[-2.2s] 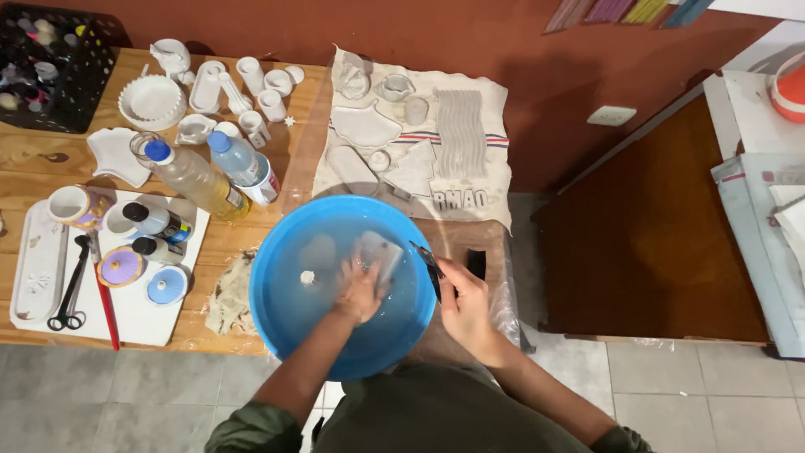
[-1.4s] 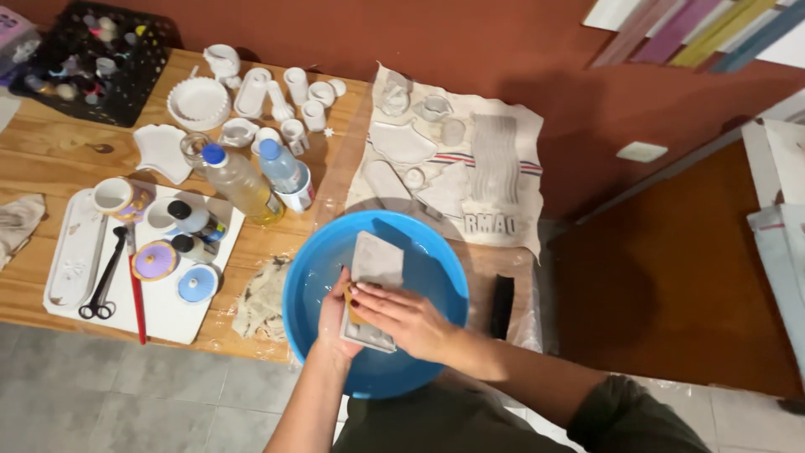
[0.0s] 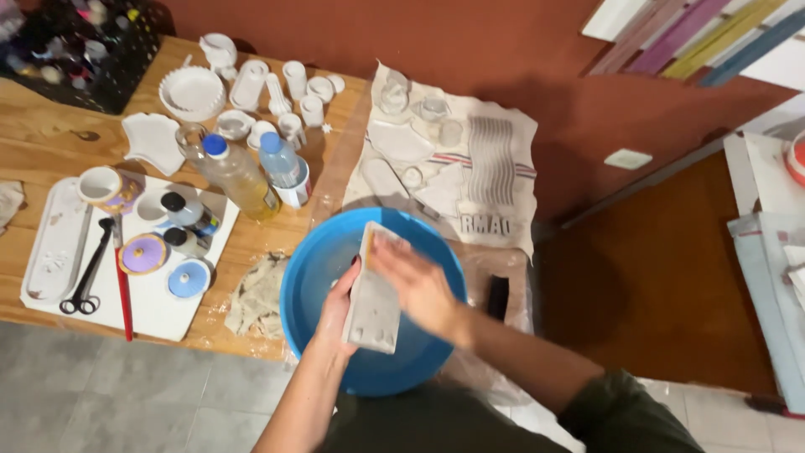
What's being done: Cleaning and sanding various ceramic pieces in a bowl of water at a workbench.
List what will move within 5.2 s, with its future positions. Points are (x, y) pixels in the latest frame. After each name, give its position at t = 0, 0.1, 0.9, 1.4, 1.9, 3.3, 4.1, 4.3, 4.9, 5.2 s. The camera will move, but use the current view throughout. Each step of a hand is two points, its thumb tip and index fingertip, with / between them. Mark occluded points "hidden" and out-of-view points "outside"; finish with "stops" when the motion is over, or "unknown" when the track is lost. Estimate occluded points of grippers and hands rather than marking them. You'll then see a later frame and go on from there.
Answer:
rectangular white ceramic tray: (376, 289) (378, 289) (376, 283) (374, 282) (364, 273) (349, 282) (380, 300) (378, 300) (379, 296) (376, 303)
black and tan sandpaper piece: (374, 252) (374, 243) (411, 268) (407, 282) (365, 318) (476, 283) (473, 305) stops
left hand: (356, 262)/(378, 255) (360, 263)/(377, 252) (372, 270)/(366, 238) (367, 268)/(360, 234) (334, 256)/(368, 246) (323, 261)/(329, 242) (365, 274)/(382, 269) (363, 270)/(380, 265) (357, 271)/(378, 265) (357, 268)/(375, 256)
right hand: (395, 287)/(372, 256) (393, 274)/(373, 244) (420, 257)/(412, 244) (420, 283)/(404, 260) (386, 332)/(366, 320) (482, 275)/(483, 260) (387, 253)/(383, 251) (366, 268)/(371, 251) (358, 255)/(379, 237) (352, 279)/(371, 253)

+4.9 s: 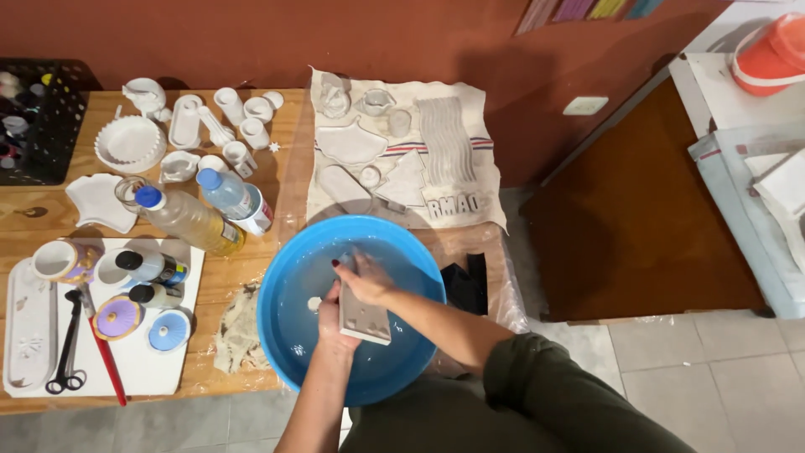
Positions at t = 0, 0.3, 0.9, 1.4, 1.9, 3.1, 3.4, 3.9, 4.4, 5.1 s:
rectangular white ceramic tray: (364, 302) (363, 310) (363, 296) (362, 285) (379, 295) (366, 283) (364, 283) (356, 285) (354, 289) (351, 296)
left hand: (338, 282)/(358, 272) (337, 279)/(353, 264) (336, 290)/(338, 288) (356, 286)/(341, 294) (377, 277)/(359, 253) (374, 293)/(358, 274) (368, 292)/(355, 273) (357, 286)/(349, 272) (355, 286)/(346, 274) (342, 286)/(357, 277)
right hand: (332, 267)/(353, 244) (332, 291)/(348, 261) (370, 275)/(370, 281) (367, 272)/(364, 274) (379, 272)/(370, 275) (373, 254)/(352, 262) (366, 258)/(347, 269) (377, 295)/(368, 294) (362, 267)/(342, 265) (360, 258)/(357, 255)

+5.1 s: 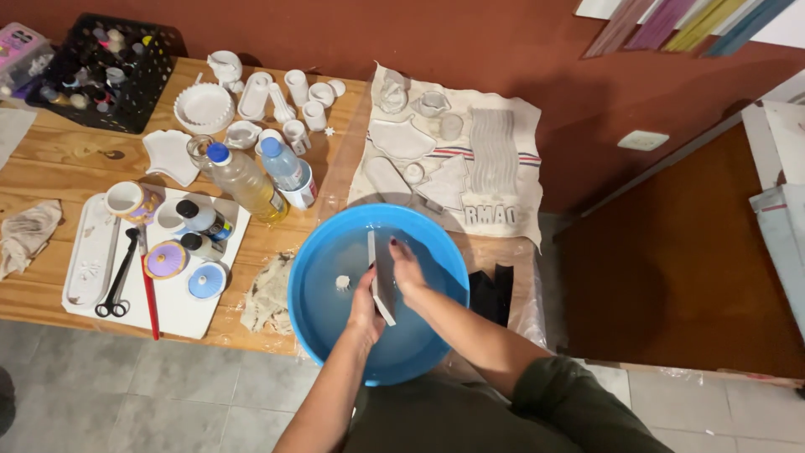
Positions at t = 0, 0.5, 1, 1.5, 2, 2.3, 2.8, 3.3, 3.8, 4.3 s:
rectangular white ceramic tray: (380, 278) (379, 275) (378, 277) (388, 274) (380, 274) (378, 281) (381, 268) (393, 266) (393, 254) (387, 262)
left hand: (373, 267)/(388, 261) (370, 263)/(386, 260) (372, 264)/(391, 259) (382, 263)/(392, 255) (378, 273)/(384, 261) (359, 275)/(377, 267) (357, 264)/(386, 260) (406, 303)/(366, 259) (364, 300)/(356, 282) (349, 305)/(350, 295)
right hand: (393, 245)/(390, 242) (398, 310)/(389, 287) (377, 245)/(371, 233) (395, 269)/(383, 270) (433, 258)/(406, 270) (405, 252)/(400, 250) (383, 321)/(371, 293) (407, 275)/(399, 267) (417, 256)/(406, 243) (406, 270)/(394, 251)

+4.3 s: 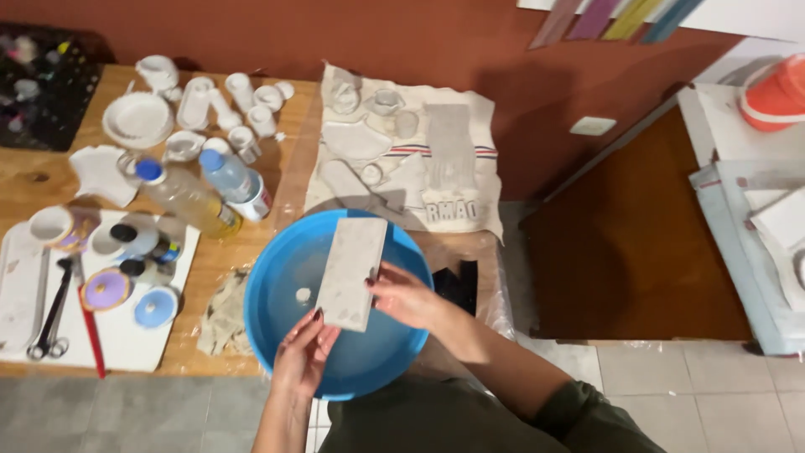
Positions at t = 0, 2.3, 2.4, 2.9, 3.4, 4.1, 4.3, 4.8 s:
rectangular white ceramic tray: (352, 273) hidden hidden hidden (284, 324) (364, 256) (364, 251) (427, 174)
wavy ribbed ceramic tray: (450, 147) (451, 142) (446, 140) (445, 119) (435, 127) (444, 113) stops
right hand: (371, 281)/(359, 262) (456, 133)/(452, 135) (450, 130)/(449, 127) (444, 109)/(441, 106) (438, 121)/(445, 108) (351, 281)/(365, 249) (350, 271)/(365, 243) (417, 202)/(441, 164)

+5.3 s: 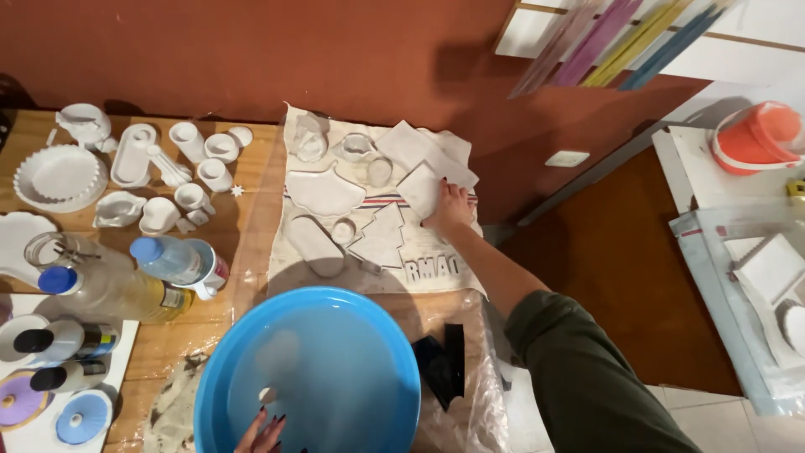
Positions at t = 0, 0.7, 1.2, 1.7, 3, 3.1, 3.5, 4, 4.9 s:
black and tan sandpaper piece: (434, 369) (434, 369) (434, 369) (434, 369) (419, 333) (354, 365) (243, 444) outside outside
small heart-shaped ceramic dish: (279, 351) (279, 351) (285, 344) (290, 337) (306, 405) (310, 401) (290, 409) (275, 413) (280, 396)
left hand: (261, 412)/(279, 400) outside/(244, 447) outside/(241, 450) (262, 446)/(257, 416) (272, 401)/(304, 370) (272, 394)/(300, 366) (256, 389)/(277, 362) (252, 398)/(279, 373) (256, 390)/(286, 370)
right hand: (425, 226)/(445, 178) (405, 219)/(423, 178) (293, 359)/(296, 356) (309, 334)/(302, 332) (423, 327)/(431, 321) (368, 356)/(366, 343) (296, 431)/(267, 419) (297, 447)/(271, 439) (307, 445)/(270, 445)

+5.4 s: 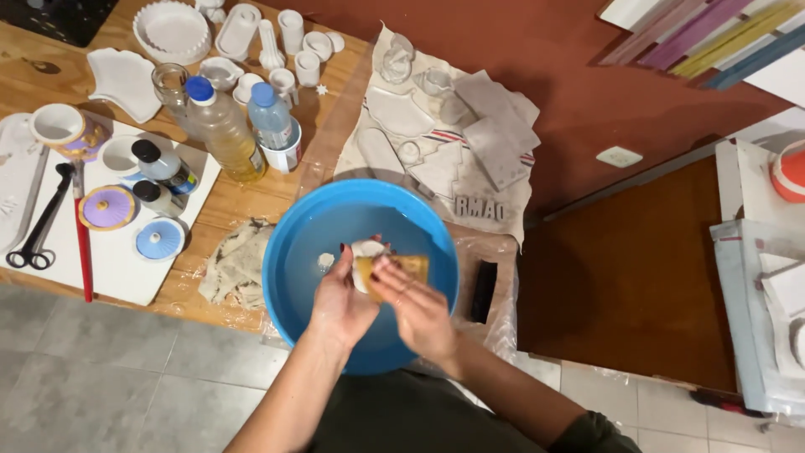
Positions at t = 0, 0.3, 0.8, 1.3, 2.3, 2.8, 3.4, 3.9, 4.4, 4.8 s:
black and tan sandpaper piece: (391, 272) (389, 270) (385, 247) (393, 256) (381, 243) (394, 244) (392, 257) (390, 257) (391, 254) (427, 245)
left hand: (342, 246)/(375, 239) (343, 247)/(375, 240) (367, 259)/(368, 233) (372, 257)/(372, 232) (364, 253)/(375, 232) (359, 249)/(373, 229) (351, 246)/(373, 231) (355, 249)/(372, 234) (356, 248)/(370, 229) (335, 233)/(358, 216)
right hand: (400, 289)/(379, 276) (403, 286)/(384, 273) (395, 263)/(388, 243) (400, 265)/(392, 239) (402, 269)/(387, 246) (414, 266)/(400, 243) (411, 276)/(399, 255) (410, 280)/(397, 256) (408, 280)/(395, 252) (440, 251)/(432, 232)

